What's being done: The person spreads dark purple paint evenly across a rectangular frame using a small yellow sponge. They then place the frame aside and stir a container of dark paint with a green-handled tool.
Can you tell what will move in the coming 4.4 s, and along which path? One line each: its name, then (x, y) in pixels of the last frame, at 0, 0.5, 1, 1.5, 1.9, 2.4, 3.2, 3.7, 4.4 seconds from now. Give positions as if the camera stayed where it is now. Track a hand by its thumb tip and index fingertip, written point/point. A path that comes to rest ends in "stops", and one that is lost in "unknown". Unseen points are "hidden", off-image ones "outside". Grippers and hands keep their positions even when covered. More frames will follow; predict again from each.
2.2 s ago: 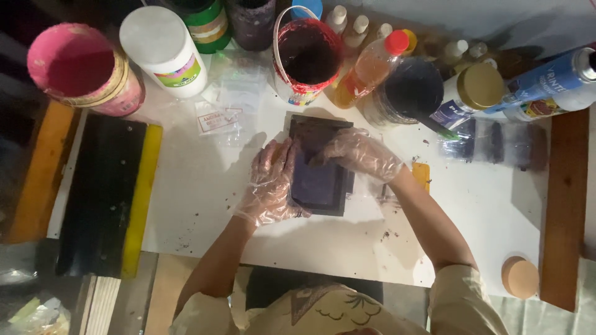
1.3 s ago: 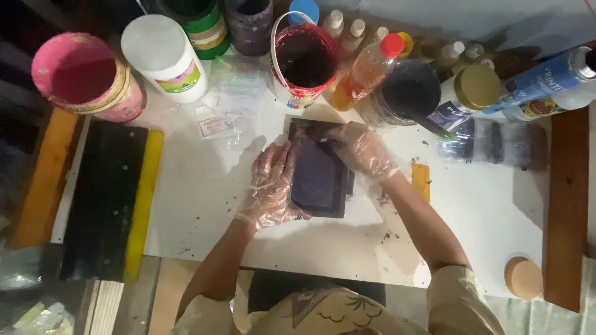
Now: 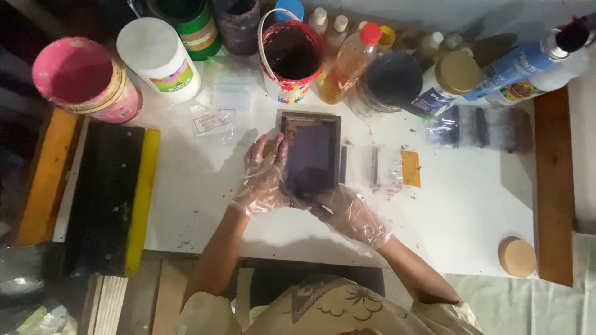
rectangular screen frame with purple paint: (310, 158) (308, 160) (307, 157) (309, 157) (307, 156) (305, 153) (287, 149) (271, 145) (277, 151)
small paint-stained yellow sponge: (309, 198) (313, 197) (315, 195) (315, 195) (315, 195) (311, 193) (288, 192) (276, 190) (276, 196)
left hand: (308, 202)/(286, 139) (294, 168)/(278, 147) (298, 168)/(274, 161) (298, 164)/(279, 160) (289, 160)/(275, 161) (283, 155)/(271, 159) (263, 151)/(252, 153) (250, 149)/(236, 153) (250, 154)/(237, 157)
right hand: (309, 207)/(311, 203) (310, 216)/(304, 200) (404, 172)/(397, 168) (404, 169)/(405, 163) (397, 170)/(401, 162) (393, 170)/(400, 157) (390, 166)/(407, 151) (406, 170)/(404, 163) (339, 188)/(337, 178)

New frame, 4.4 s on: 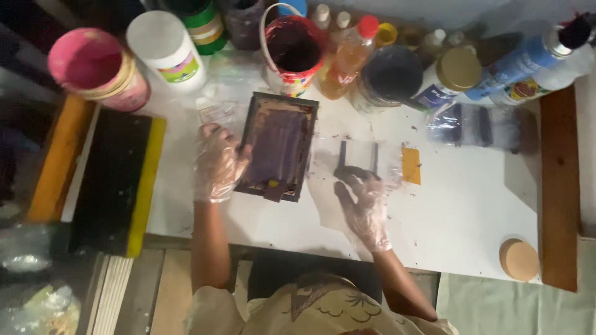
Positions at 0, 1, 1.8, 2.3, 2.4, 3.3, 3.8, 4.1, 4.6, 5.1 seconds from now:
rectangular screen frame with purple paint: (277, 146) (147, 209) (138, 204) stops
small paint-stained yellow sponge: (275, 189) (142, 260) (129, 251) (136, 245) stops
left hand: (250, 147)/(238, 149) (84, 219)/(73, 228) (75, 209)/(54, 227) (89, 206)/(75, 219) (75, 206)/(53, 218) (295, 147)/(290, 138) (294, 139)/(289, 127) (296, 138)/(292, 120) (293, 143)/(294, 127) (296, 139)/(296, 138)
right hand: (334, 181)/(333, 171) (177, 252)/(174, 231) (180, 250)/(169, 224) (174, 231)/(173, 223) (189, 222)/(185, 215) (418, 145)/(419, 141) (399, 145)/(403, 142) (397, 144)/(403, 138) (396, 140)/(403, 138) (399, 142)/(405, 144)

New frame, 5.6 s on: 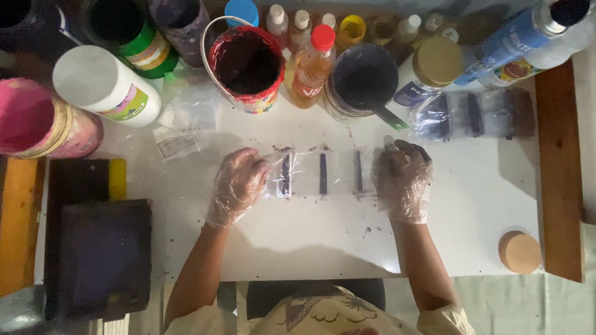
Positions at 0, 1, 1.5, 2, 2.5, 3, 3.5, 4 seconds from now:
clear plastic strip with dark stripes: (323, 173) (325, 174) (325, 173) (325, 174) (327, 174) (328, 176) (337, 174) (340, 174)
left hand: (266, 169)/(267, 168) (269, 171)/(272, 170) (268, 173)/(272, 174) (270, 177)/(275, 176) (267, 178)/(273, 175) (276, 182)/(277, 183) (276, 181)/(287, 178) (276, 182)/(278, 181)
right hand: (385, 152)/(386, 157) (377, 152)/(382, 150) (379, 153)/(381, 154) (370, 154)/(383, 144) (380, 155)/(381, 154) (381, 158)/(380, 159) (401, 158)/(399, 158) (411, 166)/(411, 168)

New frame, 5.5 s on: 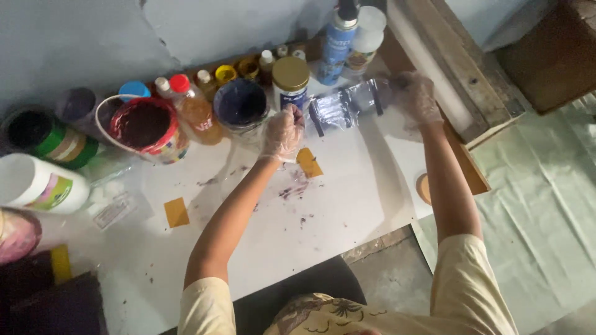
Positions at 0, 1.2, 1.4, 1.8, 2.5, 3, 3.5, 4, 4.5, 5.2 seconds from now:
clear tub of dark paint: (243, 108) (243, 108) (243, 108) (243, 108) (243, 108) (243, 108) (250, 115) (251, 116) (249, 124) (255, 130)
green-handled spatula: (260, 126) (260, 126) (260, 126) (260, 126) (260, 126) (260, 124) (258, 142) (255, 143) (258, 138) (269, 144)
left hand: (300, 118)/(297, 115) (306, 102)/(308, 98) (305, 110)/(306, 108) (225, 182)/(217, 183) (179, 211)/(179, 194) (230, 189)/(224, 175) (233, 147)/(225, 138) (238, 141)/(234, 140) (246, 161)/(235, 148) (248, 159)/(228, 143)
right hand: (392, 75)/(393, 74) (397, 64)/(394, 55) (389, 84)/(401, 55) (353, 135)/(353, 122) (213, 198)/(207, 190) (227, 130)/(231, 123) (240, 147)/(240, 145) (236, 149)/(239, 150) (248, 135)/(244, 135) (259, 141)/(257, 142)

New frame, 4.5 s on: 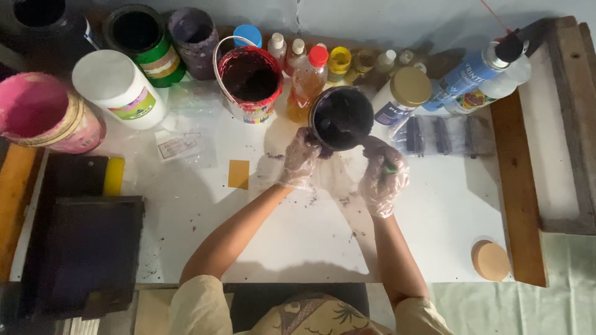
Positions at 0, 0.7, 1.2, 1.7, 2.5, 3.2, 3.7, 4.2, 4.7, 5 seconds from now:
clear tub of dark paint: (341, 118) (343, 127) (344, 130) (342, 132) (345, 134) (347, 135) (346, 130) (344, 122) (346, 127) (348, 129)
green-handled spatula: (364, 145) (367, 153) (377, 151) (365, 154) (364, 151) (357, 146) (372, 150) (369, 145) stops
left hand: (324, 154)/(320, 137) (328, 154)/(316, 129) (329, 156)/(318, 132) (328, 157)/(316, 132) (324, 158)/(318, 134) (316, 151)/(321, 139) (328, 156)/(316, 131) (316, 139)/(318, 133) (310, 134)/(316, 138) (314, 132)/(323, 137)
right hand: (380, 148)/(372, 145) (380, 154)/(373, 153) (413, 157)/(399, 153) (386, 153)/(373, 152) (385, 149)/(369, 149) (380, 151)/(378, 145) (406, 158)/(398, 153) (391, 156)/(388, 151) (390, 151)/(385, 156) (379, 146)/(373, 146)

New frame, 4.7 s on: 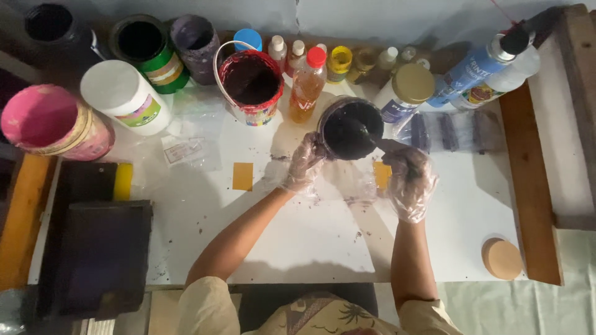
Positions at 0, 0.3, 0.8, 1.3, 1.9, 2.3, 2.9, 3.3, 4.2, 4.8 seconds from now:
green-handled spatula: (377, 142) (378, 145) (365, 149) (355, 154) (355, 155) (363, 159) (371, 162) (391, 160) (355, 172) (363, 173)
left hand: (313, 136)/(320, 139) (317, 134)/(326, 139) (319, 134)/(327, 134) (328, 155)/(325, 142) (324, 145)/(324, 138) (322, 145)/(324, 139) (337, 159)/(330, 146) (341, 165)/(333, 147) (337, 162)/(328, 147) (324, 150)/(329, 145)
right hand: (394, 153)/(389, 157) (382, 147)/(376, 148) (360, 153)/(357, 152) (355, 163)/(351, 153) (348, 176)/(349, 164) (362, 182)/(364, 177) (386, 178)/(370, 174) (405, 186)/(390, 188) (359, 197)/(357, 189) (388, 201)/(370, 193)

